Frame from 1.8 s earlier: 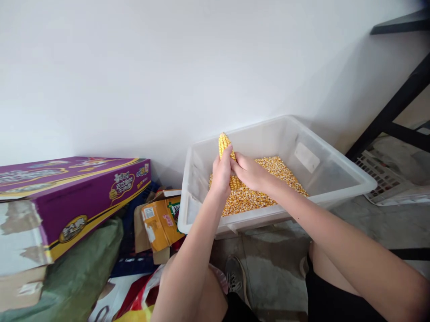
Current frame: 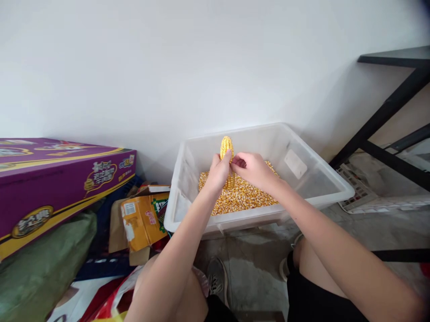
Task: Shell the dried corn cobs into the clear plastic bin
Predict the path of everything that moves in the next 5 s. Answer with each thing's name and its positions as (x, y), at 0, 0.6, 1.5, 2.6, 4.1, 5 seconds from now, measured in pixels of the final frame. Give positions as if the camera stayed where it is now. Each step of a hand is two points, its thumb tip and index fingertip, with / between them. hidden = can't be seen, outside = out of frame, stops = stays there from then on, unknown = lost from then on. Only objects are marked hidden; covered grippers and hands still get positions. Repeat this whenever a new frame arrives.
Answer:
yellow dried corn cob: (228, 162) (227, 153) (239, 166) (251, 165) stops
left hand: (231, 149)/(228, 158) (234, 149)/(226, 150) (240, 148)/(247, 157) (257, 166)/(256, 153) (255, 167)/(254, 156) (257, 172)/(256, 155)
right hand: (232, 165)/(235, 169) (231, 159)/(234, 167) (238, 149)/(234, 155) (254, 144)/(256, 147) (250, 148)/(253, 151) (251, 147)/(253, 150)

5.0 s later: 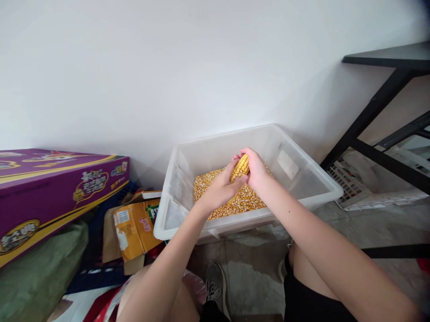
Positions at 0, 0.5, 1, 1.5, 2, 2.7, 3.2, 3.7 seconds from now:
yellow dried corn cob: (239, 171) (240, 179) (238, 179) (241, 176) (241, 176) (248, 161) (246, 162) (244, 160)
left hand: (246, 177)/(245, 159) (243, 175)/(245, 163) (242, 172)/(242, 166) (239, 174)/(244, 165) (237, 173)/(243, 164) (240, 178)/(239, 176) (236, 177)/(237, 181) (243, 174)/(243, 171)
right hand: (240, 151)/(242, 154) (241, 154)/(244, 156) (240, 152)/(243, 155) (245, 150)/(246, 153) (244, 149)/(245, 152) (260, 135)/(259, 144) (257, 137)/(257, 146) (247, 141)/(248, 149)

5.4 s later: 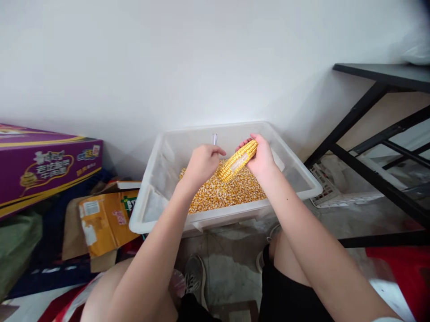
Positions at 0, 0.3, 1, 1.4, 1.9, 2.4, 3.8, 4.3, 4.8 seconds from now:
yellow dried corn cob: (239, 160) (230, 157) (227, 163) (227, 168) (231, 159) (222, 151) (218, 153) stops
small purple-handled screwdriver: (215, 143) (221, 156) (221, 156) (221, 155) (222, 154) (210, 150) (206, 150) (208, 155) (229, 138)
left hand: (219, 154)/(225, 155) (237, 159)/(225, 176) (236, 163)/(227, 177) (235, 160)/(226, 176) (237, 165)/(230, 174) (231, 163)/(223, 162) (225, 165)/(219, 162) (226, 169)/(225, 166) (225, 169)/(228, 161)
right hand: (250, 135)/(253, 141) (238, 134)/(241, 142) (236, 137)/(234, 143) (234, 136)/(230, 144) (244, 135)/(240, 142) (227, 136)/(230, 133) (218, 143)/(218, 142) (218, 146)/(218, 144) (215, 151)/(216, 157)

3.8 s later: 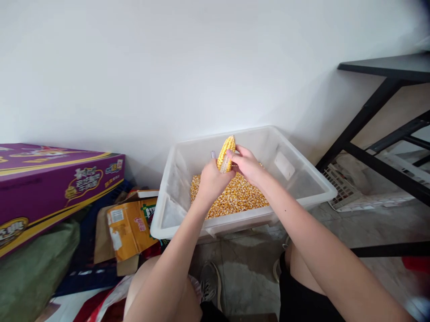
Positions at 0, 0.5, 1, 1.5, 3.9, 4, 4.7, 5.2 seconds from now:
yellow dried corn cob: (225, 160) (225, 162) (223, 162) (209, 162) (238, 176) (239, 174) (241, 165) (229, 160)
small purple-handled screwdriver: (214, 158) (216, 163) (232, 149) (261, 124) hidden hidden hidden (224, 186)
left hand: (233, 172)/(227, 169) (234, 175)/(233, 172) (233, 176)/(235, 168) (208, 150)/(215, 155) (243, 159)/(236, 175) (239, 159)/(235, 174) (242, 155)/(237, 170) (222, 172)/(220, 167)
right hand: (225, 151)/(225, 150) (225, 154)/(225, 152) (222, 159)/(224, 165) (265, 113)/(267, 119) (247, 154)/(243, 155) (249, 154)/(244, 155) (247, 151)/(244, 153) (232, 150)/(235, 154)

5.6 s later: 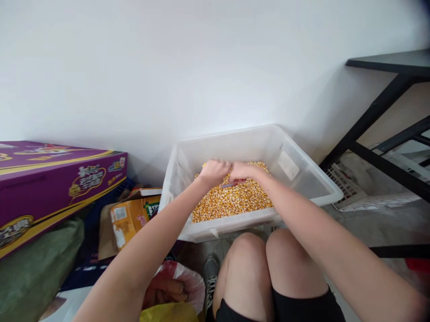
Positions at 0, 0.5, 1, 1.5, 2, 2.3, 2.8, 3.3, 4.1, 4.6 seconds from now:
yellow dried corn cob: (226, 171) (218, 180) (230, 174) (223, 175) (231, 177) (223, 176) (222, 171) (235, 176) (220, 178) (232, 173)
left hand: (224, 172)/(226, 169) (220, 187)/(221, 186) (228, 175)/(228, 172) (220, 184)/(222, 183) (229, 177)/(228, 173) (220, 188)/(220, 186) (214, 186)/(218, 171) (231, 177)/(227, 169) (215, 184)/(215, 184) (218, 169)/(223, 165)
right hand: (231, 183)/(232, 181) (221, 184)/(221, 174) (234, 185)/(234, 183) (226, 179)/(224, 173) (230, 188)/(232, 186) (227, 187)/(228, 181) (235, 176)/(232, 170) (230, 182)/(228, 179) (222, 179)/(219, 169) (223, 174)/(225, 178)

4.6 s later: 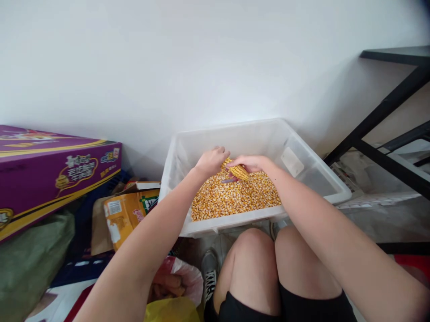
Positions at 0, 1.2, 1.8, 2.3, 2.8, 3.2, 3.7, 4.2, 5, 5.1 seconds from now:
yellow dried corn cob: (234, 168) (225, 177) (221, 173) (231, 173) (226, 173) (227, 171) (222, 169) (231, 171) (223, 174) (228, 170)
left hand: (220, 164)/(225, 160) (220, 190)/(223, 182) (219, 181)/(220, 178) (230, 181)/(226, 173) (223, 181)/(221, 177) (222, 184)/(225, 175) (218, 175)/(220, 173) (223, 172)/(223, 168) (222, 184)/(221, 182) (226, 176)/(224, 171)
right hand: (225, 168)/(227, 173) (224, 187)/(219, 181) (218, 177)/(223, 180) (225, 177)/(225, 176) unknown

